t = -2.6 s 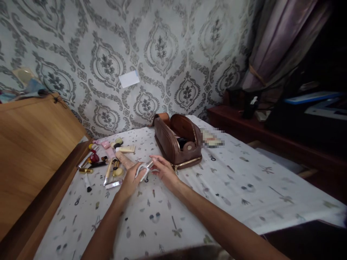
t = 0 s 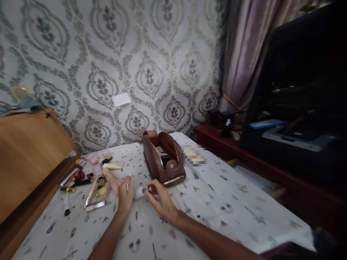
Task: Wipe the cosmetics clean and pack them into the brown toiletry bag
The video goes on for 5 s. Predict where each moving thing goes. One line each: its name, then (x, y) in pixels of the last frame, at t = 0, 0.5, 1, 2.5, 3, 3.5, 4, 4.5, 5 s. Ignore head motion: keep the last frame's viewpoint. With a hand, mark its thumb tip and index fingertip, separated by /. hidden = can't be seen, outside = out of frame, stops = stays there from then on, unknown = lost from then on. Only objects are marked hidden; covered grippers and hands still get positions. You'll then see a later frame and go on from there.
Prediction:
white wipe: (128, 187) (130, 193) (131, 182) (133, 192) (143, 170) (149, 168) stops
white makeup brush with silver handle: (143, 191) (143, 193) (143, 194) (147, 190) (152, 188) (158, 184) (176, 137) (160, 147) (156, 146)
left hand: (134, 177)/(135, 184) (135, 184)/(135, 185) (130, 178)/(134, 179) (134, 176)/(137, 184) (148, 165)/(148, 155) (152, 162)/(157, 154) stops

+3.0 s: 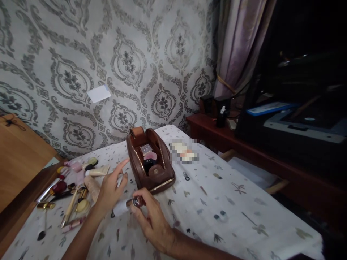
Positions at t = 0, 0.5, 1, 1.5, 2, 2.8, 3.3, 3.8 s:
white wipe: (120, 181) (126, 177) stops
white makeup brush with silver handle: (126, 206) (132, 202) (152, 140) (138, 151) (135, 150) (139, 155) (140, 155) hidden
left hand: (126, 173)/(128, 160) (130, 170)/(137, 158) (131, 168)/(137, 159) (130, 170)/(137, 158) (130, 170)/(136, 157) (130, 170)/(130, 157) stops
right hand: (134, 206)/(132, 201) (143, 198)/(140, 191) (159, 137)/(162, 134) (136, 146)/(137, 148) (133, 149)/(133, 151) (140, 163)/(136, 165) (137, 168)/(140, 165) unknown

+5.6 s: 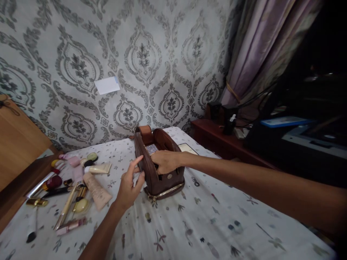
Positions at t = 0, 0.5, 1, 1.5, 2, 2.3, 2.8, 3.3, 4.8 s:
white wipe: (136, 178) (136, 179) (136, 178) (136, 178) (136, 178) (136, 178) (136, 178) (135, 178) (133, 168)
left hand: (142, 172)/(142, 157) (143, 171)/(143, 157) (143, 172)/(142, 157) (143, 172)/(143, 157) (144, 172)/(143, 156) (143, 172)/(143, 157) (143, 172)/(143, 157) (143, 172)/(143, 157) (140, 160)/(144, 154)

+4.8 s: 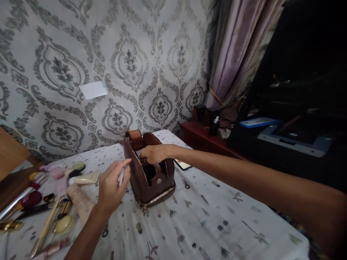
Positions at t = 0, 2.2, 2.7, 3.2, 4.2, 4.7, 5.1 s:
white wipe: (121, 176) (136, 179) (136, 179) (136, 179) (137, 178) stops
white makeup brush with silver handle: (143, 160) hidden (150, 164) (148, 164) (147, 165) hidden hidden
left hand: (128, 168)/(132, 160) (136, 174)/(156, 170) (134, 174)/(157, 169) (133, 175)/(156, 169) (138, 173)/(155, 170) stops

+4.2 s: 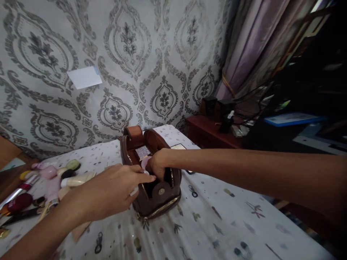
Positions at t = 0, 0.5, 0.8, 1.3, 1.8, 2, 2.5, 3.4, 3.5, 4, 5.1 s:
white wipe: (134, 191) (134, 190) (133, 189) (133, 188) (134, 185) (133, 186) (134, 185) (136, 183) (136, 183) (124, 204) (109, 235)
left hand: (134, 186)/(157, 179) (135, 186)/(158, 180) (135, 186)/(157, 180) (133, 187)/(156, 181) (134, 185)/(158, 180) (134, 185)/(156, 179) (137, 184)/(156, 176) (138, 180)/(144, 179) (137, 180)/(146, 177) (130, 192)/(147, 170) (112, 225)/(121, 219)

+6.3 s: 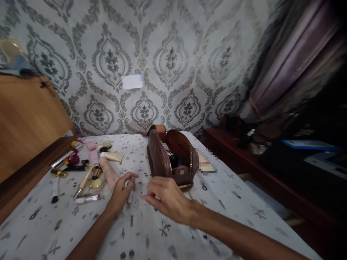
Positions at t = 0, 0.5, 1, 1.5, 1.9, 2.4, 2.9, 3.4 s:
white wipe: (128, 188) (121, 184) (129, 188) (130, 187) (130, 187) (132, 186) (131, 188) (131, 189)
black round compact: (173, 161) (173, 161) (172, 158) (177, 151) (177, 143) (176, 156) (179, 161) (177, 163)
left hand: (134, 179)/(137, 178) (128, 174)/(131, 175) (139, 179)/(139, 182) (138, 179)/(139, 183) (139, 181)/(140, 184) (140, 180)/(141, 184) (140, 182)/(140, 185) (139, 183)/(140, 185)
right hand: (142, 194)/(153, 199) (129, 191)/(134, 200) (172, 161)/(171, 155) (174, 154)/(176, 151) (174, 143)/(178, 143) (176, 160)/(168, 155) (179, 165)/(174, 162) (179, 169)/(176, 166)

